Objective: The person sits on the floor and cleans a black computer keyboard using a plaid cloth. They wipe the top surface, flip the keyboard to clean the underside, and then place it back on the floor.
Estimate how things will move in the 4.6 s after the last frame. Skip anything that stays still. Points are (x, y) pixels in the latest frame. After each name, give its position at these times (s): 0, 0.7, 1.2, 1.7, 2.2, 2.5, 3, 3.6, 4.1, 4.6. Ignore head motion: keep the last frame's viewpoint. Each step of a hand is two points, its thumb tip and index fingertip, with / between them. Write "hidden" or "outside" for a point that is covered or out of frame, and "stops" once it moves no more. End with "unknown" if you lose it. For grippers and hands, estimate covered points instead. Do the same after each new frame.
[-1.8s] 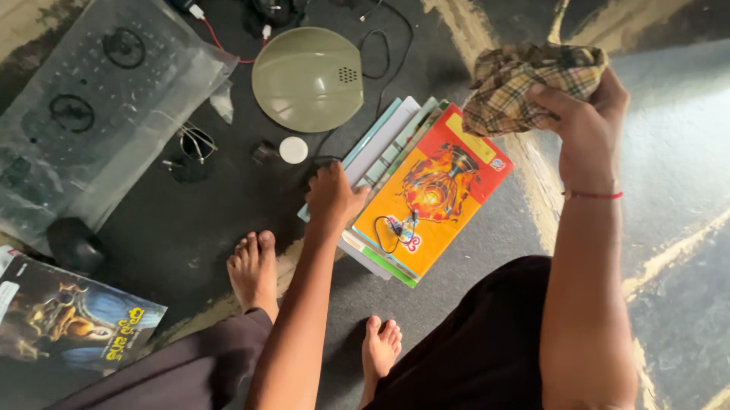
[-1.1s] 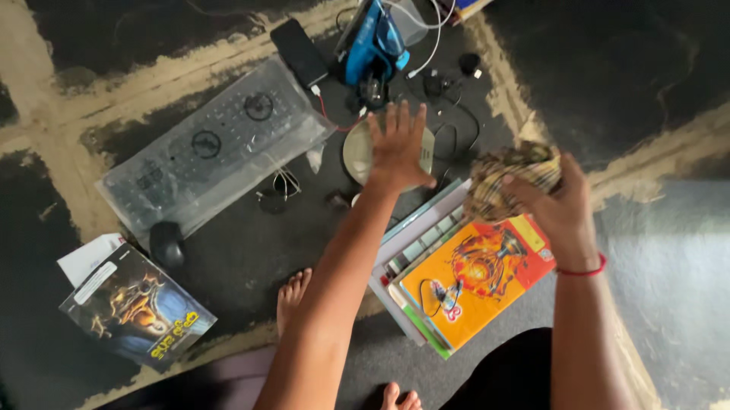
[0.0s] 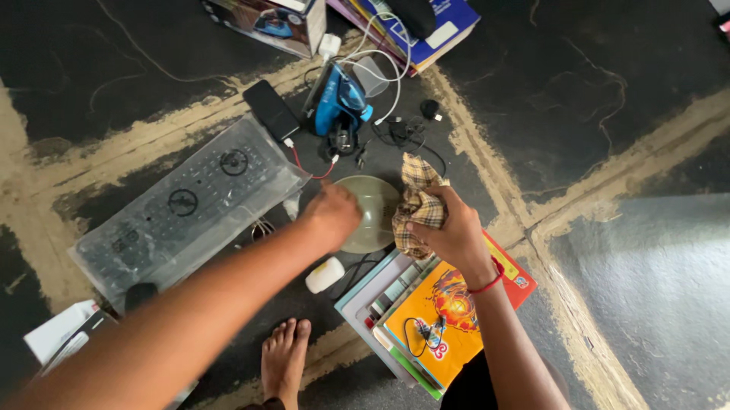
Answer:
plaid cloth: (419, 207) (382, 200) (352, 186) (343, 182) (177, 277) (154, 310) (208, 258) (296, 175) (326, 150) hidden
black keyboard in plastic sleeve: (188, 207) (188, 207) (166, 183) (156, 161) (146, 155) stops
book with Buddha cover: (82, 345) (82, 345) (82, 345) (82, 345) (18, 380) (57, 354) (37, 332) outside stops
left hand: (337, 245)/(349, 214) (237, 280)/(245, 255) (199, 237)/(188, 209) (180, 219)/(158, 209) (99, 341)/outside (54, 353)/(36, 367) outside (319, 228)/(309, 150) (243, 264)/(258, 199) unknown
right hand: (410, 228)/(428, 192) (378, 196)/(393, 180) (348, 184)/(360, 167) (334, 186)/(346, 159) (188, 304)/(178, 260) (162, 341)/(148, 304) (219, 249)/(216, 219) (317, 222)/(309, 157) (365, 243)/(362, 173) unknown

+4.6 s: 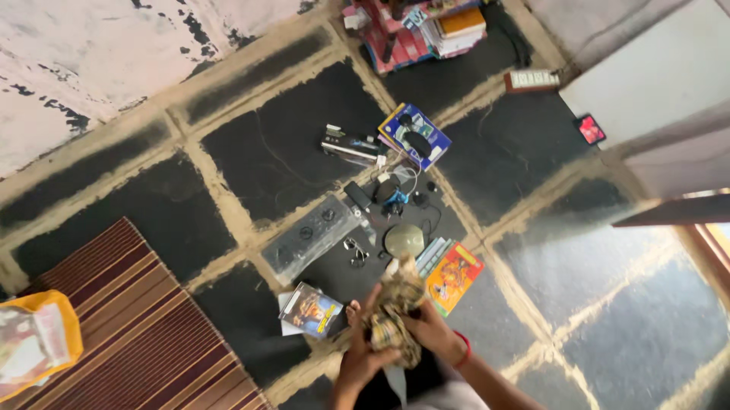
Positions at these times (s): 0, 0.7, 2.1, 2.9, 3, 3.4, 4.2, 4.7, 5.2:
plaid cloth: (391, 317) (239, 223) (215, 109) (324, 141) (338, 160) (396, 197) (341, 261) (282, 286) (267, 243)
left hand: (397, 355)/(379, 291) (196, 259)/(182, 192) (144, 86)/(211, 71) (301, 149)/(313, 142) (318, 163)/(330, 158) (358, 182)/(393, 181) (353, 242)/(381, 262) (251, 267)/(280, 290) (283, 203)/(304, 221)
right hand: (396, 318)/(389, 300) (250, 260)/(248, 222) (197, 147)/(225, 132) (280, 139)/(352, 130) (305, 156)/(361, 147) (345, 206)/(381, 219) (262, 270)/(281, 304) (262, 223)/(266, 321) (233, 264)/(259, 279)

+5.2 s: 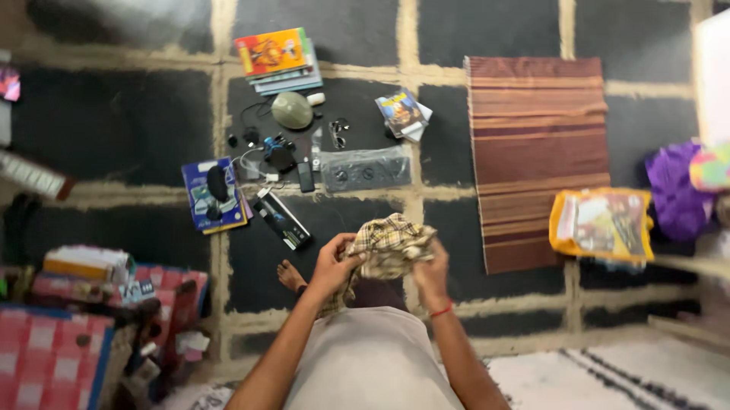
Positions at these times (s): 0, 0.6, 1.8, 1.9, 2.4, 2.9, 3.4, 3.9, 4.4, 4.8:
plaid cloth: (390, 246) (347, 195) (282, 131) (279, 133) (289, 161) (301, 188) (305, 191) (294, 216) (292, 203) (292, 197)
black cardboard box: (282, 219) (282, 219) (278, 208) (275, 205) (269, 214) (267, 214) (260, 239) (254, 255) (259, 256) (264, 211)
left hand: (365, 256)/(363, 238) (344, 207)/(340, 200) (267, 210)/(244, 203) (262, 208)/(243, 199) (249, 216)/(236, 212) (259, 216)/(253, 214) (244, 242)/(235, 237) (271, 262)/(247, 259) (261, 244)/(243, 237) (250, 218)/(239, 215)
right hand: (412, 252)/(410, 234) (369, 219)/(361, 184) (280, 130)/(277, 125) (279, 133)/(276, 130) (294, 158)/(281, 154) (306, 180)/(289, 183) (308, 186)/(298, 187) (306, 212)/(285, 211) (302, 200)/(286, 197) (303, 192)/(287, 190)

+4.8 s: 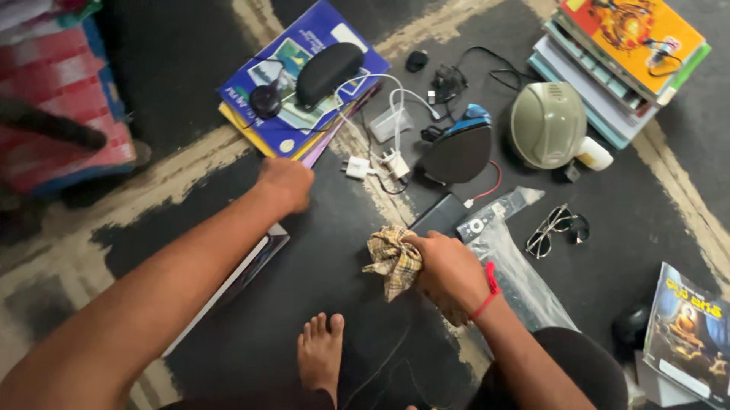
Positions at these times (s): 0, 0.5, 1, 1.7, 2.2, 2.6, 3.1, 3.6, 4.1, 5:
plaid cloth: (397, 262) (495, 276) (562, 251) (481, 223) (463, 227) (598, 251) (671, 299) (590, 281) (677, 327) (625, 325)
black keyboard in plastic sleeve: (519, 290) (519, 290) (519, 290) (519, 290) (519, 290) (542, 315) (550, 333) (571, 346) (615, 360) (670, 375)
blue and black clothes iron: (459, 148) (482, 131) (430, 147) (408, 178) (437, 174) stops
black smartwatch: hidden hidden hidden hidden hidden hidden hidden (507, 236) (514, 239) (547, 231)
left hand: (304, 204)/(298, 183) (518, 161)/(486, 113) (456, 154)/(436, 122) (425, 196)/(412, 157) (456, 212)/(479, 178) (455, 257)/(458, 239) (490, 281)/(467, 260) (502, 251)/(489, 240) (503, 251)/(497, 237) (548, 293)/(554, 270)
right hand: (421, 278)/(402, 243) (518, 295)/(505, 258) (579, 268)/(573, 232) (477, 235)/(496, 220) (459, 236)/(471, 204) (609, 250)/(610, 239) (693, 304)/(699, 285) (597, 288)/(600, 270) (694, 342)/(693, 321) (615, 353)/(635, 320)

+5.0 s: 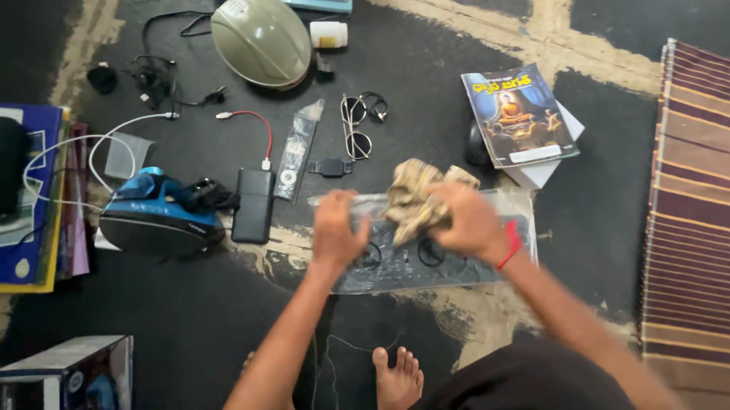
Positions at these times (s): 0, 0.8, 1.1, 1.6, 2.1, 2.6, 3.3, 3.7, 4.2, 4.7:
plaid cloth: (420, 199) (424, 205) (426, 208) (627, 262) (729, 277) outside (453, 271) (437, 206) (410, 204) (396, 222)
black keyboard in plastic sleeve: (428, 245) (392, 255) outside outside outside outside outside (410, 276) (432, 256) (445, 297)
left hand: (366, 216)/(354, 193) (336, 274)/(344, 206) (356, 240)/(348, 211) outside outside outside (316, 243)/(286, 223) (294, 222)/(280, 214) (280, 225)/(274, 222) (305, 246)/(294, 212)
right hand: (429, 228)/(423, 188) (421, 226)/(424, 203) (440, 199)/(427, 190) (611, 245)/(584, 228) outside unknown

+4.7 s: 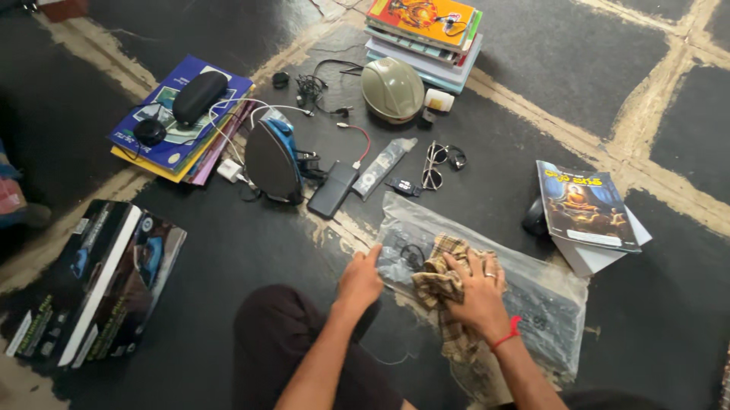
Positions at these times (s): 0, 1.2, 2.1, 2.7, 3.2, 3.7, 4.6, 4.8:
plaid cloth: (454, 279) (439, 275) (460, 267) (545, 312) (527, 302) (489, 276) stops
black keyboard in plastic sleeve: (479, 279) (455, 281) (451, 260) (465, 274) (449, 275) (439, 266) (451, 250) (451, 252)
left hand: (374, 272)/(377, 243) (365, 270)/(374, 236) (375, 273)/(374, 241) (361, 251)/(359, 262) (364, 241)/(370, 241) (356, 216)/(363, 212) (422, 147)/(426, 164) (380, 231)/(384, 247)
right hand: (449, 303)/(445, 250) (421, 302)/(422, 257) (447, 278)/(444, 243) (529, 295)/(552, 272) (511, 278)/(521, 271) (481, 251)/(476, 241) (507, 231)/(493, 221) (518, 228)/(504, 219)

